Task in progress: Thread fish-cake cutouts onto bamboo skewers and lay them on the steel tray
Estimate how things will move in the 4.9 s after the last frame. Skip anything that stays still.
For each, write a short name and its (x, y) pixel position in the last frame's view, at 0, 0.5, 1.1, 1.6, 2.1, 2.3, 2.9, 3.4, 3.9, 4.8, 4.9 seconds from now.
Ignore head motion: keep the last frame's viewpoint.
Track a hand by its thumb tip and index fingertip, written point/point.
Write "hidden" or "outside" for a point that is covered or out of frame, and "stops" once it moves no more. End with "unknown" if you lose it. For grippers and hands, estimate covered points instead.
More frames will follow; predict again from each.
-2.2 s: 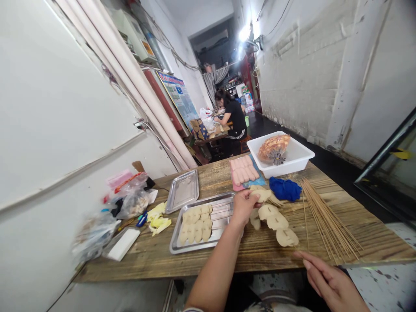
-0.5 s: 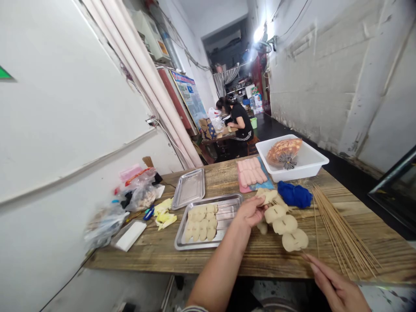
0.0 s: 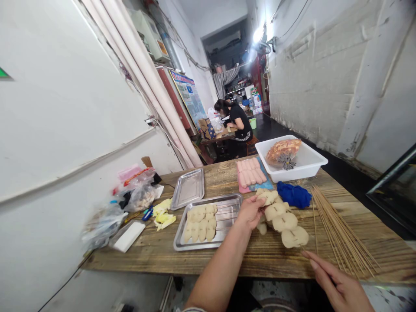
bamboo skewer with fish-cake slices: (283, 221) (285, 220) (286, 221) (283, 217) (278, 218) (277, 218) (273, 214) (216, 220) (209, 226) (198, 237) (198, 237)
oval fish-cake slice: (267, 197) (268, 197) (270, 198) (270, 195) (265, 196) (264, 196) (259, 194) (203, 214) hidden hidden hidden
left hand: (269, 198)/(267, 195) (269, 197)/(267, 196) (271, 197)/(270, 198) (259, 188)/(265, 192) (267, 194)/(270, 195) (268, 196)/(269, 195) (219, 199)/(226, 198) (151, 245)/(154, 242) (156, 251)/(157, 247) (260, 210)/(264, 207) (262, 208)/(266, 205)
right hand: (311, 268)/(301, 254) (312, 267)/(303, 253) (315, 268)/(305, 254) (310, 261)/(300, 247) (303, 263)/(293, 251) (302, 265)/(293, 252) (301, 259)/(293, 244) (245, 237)/(243, 233) unknown

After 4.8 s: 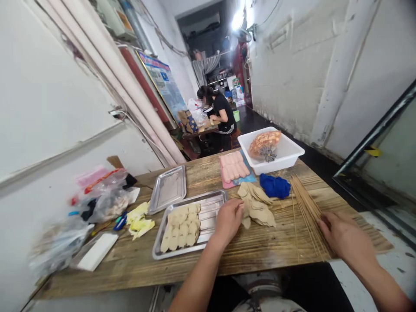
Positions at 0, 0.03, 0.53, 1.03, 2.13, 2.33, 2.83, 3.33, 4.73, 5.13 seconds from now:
bamboo skewer: hidden hidden hidden hidden (280, 231) (276, 236) (294, 245) (311, 267) (274, 233) (276, 231)
oval fish-cake slice: hidden hidden hidden (261, 191) (245, 191) (242, 190) (242, 192) (244, 193) (251, 197) (255, 197)
left hand: (243, 206)/(247, 202) (245, 203)/(249, 199) (263, 190)/(259, 189) (261, 190)/(261, 190) (241, 192)/(238, 189) (238, 192)/(236, 189) (237, 192)/(235, 190) (240, 194)/(239, 191) (247, 197)/(246, 193) (251, 199)/(250, 194)
right hand: (320, 217)/(321, 220) (320, 217)/(321, 221) (322, 213)/(326, 219) (323, 214)/(330, 217) (295, 255)/(284, 235) (291, 262)/(280, 242) (306, 259)/(299, 250) (304, 227)/(303, 225) (272, 235)/(266, 229) (273, 231)/(268, 228)

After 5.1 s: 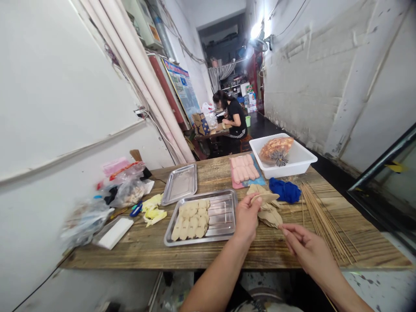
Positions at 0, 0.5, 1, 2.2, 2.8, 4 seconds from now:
bamboo skewer: (285, 231) (284, 231) (279, 228) (278, 226) (280, 225) (282, 222)
oval fish-cake slice: (266, 197) (268, 200) (266, 200) (269, 201) (271, 199) (281, 203)
left hand: (262, 197)/(261, 194) (263, 199)/(262, 195) (262, 199)/(259, 195) (265, 199)/(263, 198) (265, 195)/(265, 195) (274, 201)/(273, 201)
right hand: (282, 229)/(277, 227) (282, 230)/(277, 227) (282, 234)/(276, 226) (287, 239)/(279, 229) (290, 236)/(281, 228) (287, 228)/(281, 226)

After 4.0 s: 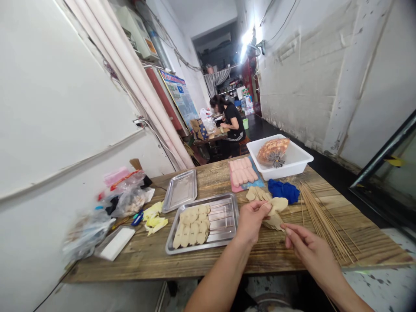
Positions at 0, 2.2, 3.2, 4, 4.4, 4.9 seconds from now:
bamboo skewer: (280, 224) (304, 216) (295, 220) (283, 230) stops
oval fish-cake slice: (278, 205) (314, 232) (304, 234) (291, 241) stops
left hand: (270, 203)/(270, 202) (272, 197)/(272, 195) (260, 201)/(259, 195) (260, 192)/(259, 193) (260, 192)/(259, 191) (263, 195)/(262, 193)
right hand: (285, 230)/(280, 227) (318, 246)/(311, 242) (309, 249)/(301, 245) (298, 256)/(290, 256) (295, 255)/(287, 254) (295, 255)/(287, 253)

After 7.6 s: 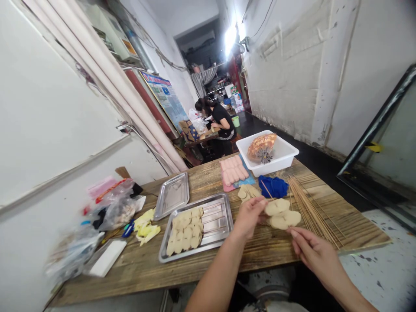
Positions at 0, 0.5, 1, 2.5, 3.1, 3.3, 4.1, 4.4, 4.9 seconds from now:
bamboo skewer: (278, 209) (300, 206) hidden (267, 228) (268, 227) (268, 227) (271, 224) (271, 225) (271, 220)
oval fish-cake slice: (285, 220) (307, 216) hidden (275, 238) (275, 238) (276, 237) (278, 235) (278, 235) (278, 230)
oval fish-cake slice: (277, 207) (299, 203) hidden (265, 225) (266, 225) (266, 224) (269, 222) (269, 223) (269, 217)
oval fish-cake slice: hidden hidden (261, 199) (246, 194) (247, 195) (248, 197) (252, 197) (253, 198) (257, 197)
left hand: (265, 201)/(265, 199) (260, 199)/(260, 196) (260, 194)/(260, 192) (243, 194)/(242, 191) (244, 195)/(242, 192) (244, 194)/(242, 193) (248, 195)/(248, 194) (249, 195)/(249, 194) (252, 197)/(250, 196)
right hand: (292, 232)/(285, 229) (312, 231)/(305, 226) unknown

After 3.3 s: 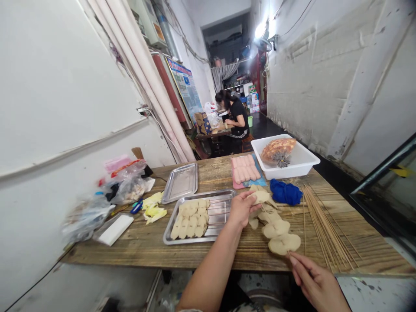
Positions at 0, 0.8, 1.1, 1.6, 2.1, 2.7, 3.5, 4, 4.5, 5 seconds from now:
bamboo skewer: (277, 231) (281, 229) (281, 230) (282, 226) (278, 227) (282, 222) (309, 216) stops
oval fish-cake slice: (285, 244) (287, 241) (288, 242) (288, 237) (285, 238) (288, 233) (317, 231) stops
oval fish-cake slice: (276, 229) (279, 227) (279, 227) (280, 222) (277, 223) (280, 219) (309, 216) stops
oval fish-cake slice: (261, 198) (266, 199) (267, 200) (272, 200) (270, 201) (279, 205) (306, 202) stops
left hand: (258, 194)/(255, 192) (262, 195)/(261, 195) (264, 196)/(262, 195) (268, 199)/(263, 197) (268, 199)/(270, 198) (273, 202)/(275, 202) unknown
right hand: (290, 259)/(282, 255) (294, 257)/(285, 253) (294, 257)/(285, 253) (294, 253)/(286, 248) (291, 254)/(283, 249) (294, 248)/(288, 245) (321, 245)/(315, 245) stops

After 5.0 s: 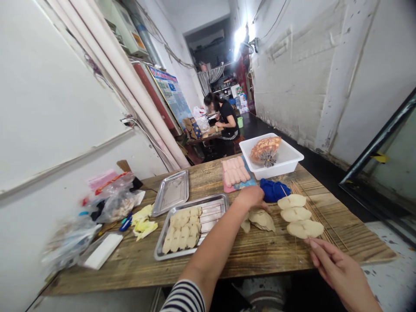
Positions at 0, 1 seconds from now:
oval fish-cake slice: (261, 205) (259, 192)
left hand: (269, 211)/(262, 205) (257, 189)/(258, 192)

